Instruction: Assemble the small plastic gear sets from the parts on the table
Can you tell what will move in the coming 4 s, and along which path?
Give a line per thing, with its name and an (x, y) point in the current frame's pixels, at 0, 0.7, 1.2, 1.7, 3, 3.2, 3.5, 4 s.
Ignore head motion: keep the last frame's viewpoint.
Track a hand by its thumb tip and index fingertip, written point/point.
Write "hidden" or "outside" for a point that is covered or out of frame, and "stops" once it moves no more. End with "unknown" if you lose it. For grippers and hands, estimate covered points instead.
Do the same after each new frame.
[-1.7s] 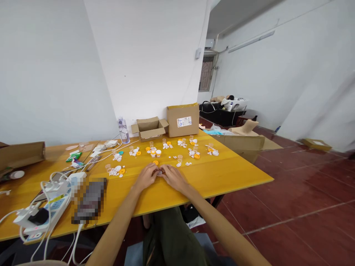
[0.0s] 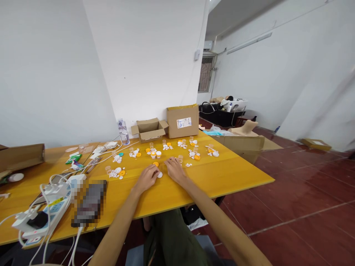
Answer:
right hand: (168, 166)/(162, 167) (165, 167)/(162, 171) (164, 167)/(163, 171) (163, 169)/(163, 172) (161, 173)/(158, 176) stops

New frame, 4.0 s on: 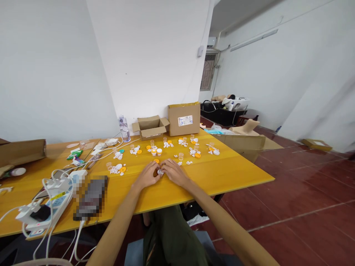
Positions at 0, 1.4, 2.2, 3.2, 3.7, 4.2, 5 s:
right hand: (162, 170)/(160, 173) (178, 163)/(174, 166) (193, 161)/(190, 164) (179, 169)/(177, 173) (165, 170)/(163, 174) stops

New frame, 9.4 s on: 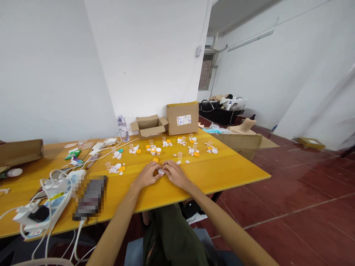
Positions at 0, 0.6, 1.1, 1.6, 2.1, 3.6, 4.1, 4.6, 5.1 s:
right hand: (163, 170)/(162, 173) (163, 170)/(161, 173) (164, 170)/(162, 173) (163, 170)/(161, 173) (163, 171)/(161, 173) (176, 164)/(172, 167) (180, 165)/(176, 165) (175, 165)/(171, 166) (172, 164)/(169, 165)

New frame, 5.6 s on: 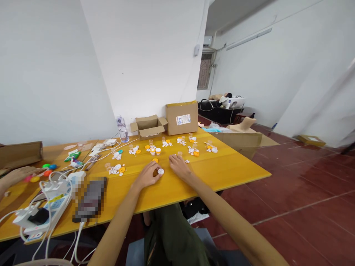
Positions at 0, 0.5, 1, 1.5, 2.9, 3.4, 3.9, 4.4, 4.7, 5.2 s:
right hand: (170, 163)/(166, 165) (165, 166)/(162, 169) (162, 169)/(159, 172) stops

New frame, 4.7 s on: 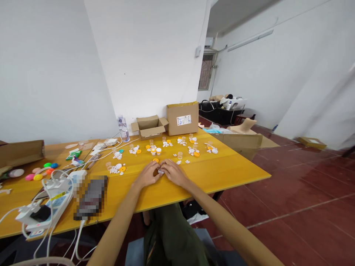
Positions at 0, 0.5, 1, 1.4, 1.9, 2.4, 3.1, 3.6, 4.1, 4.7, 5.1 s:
right hand: (161, 169)/(159, 173) (161, 170)/(159, 173) (161, 170)/(159, 173) (162, 168)/(160, 170) (186, 159)/(182, 160) (178, 164)/(175, 165) (179, 164)/(177, 166) (176, 164)/(173, 163) (158, 165)/(153, 165) (162, 162)/(163, 166) (161, 164)/(162, 167)

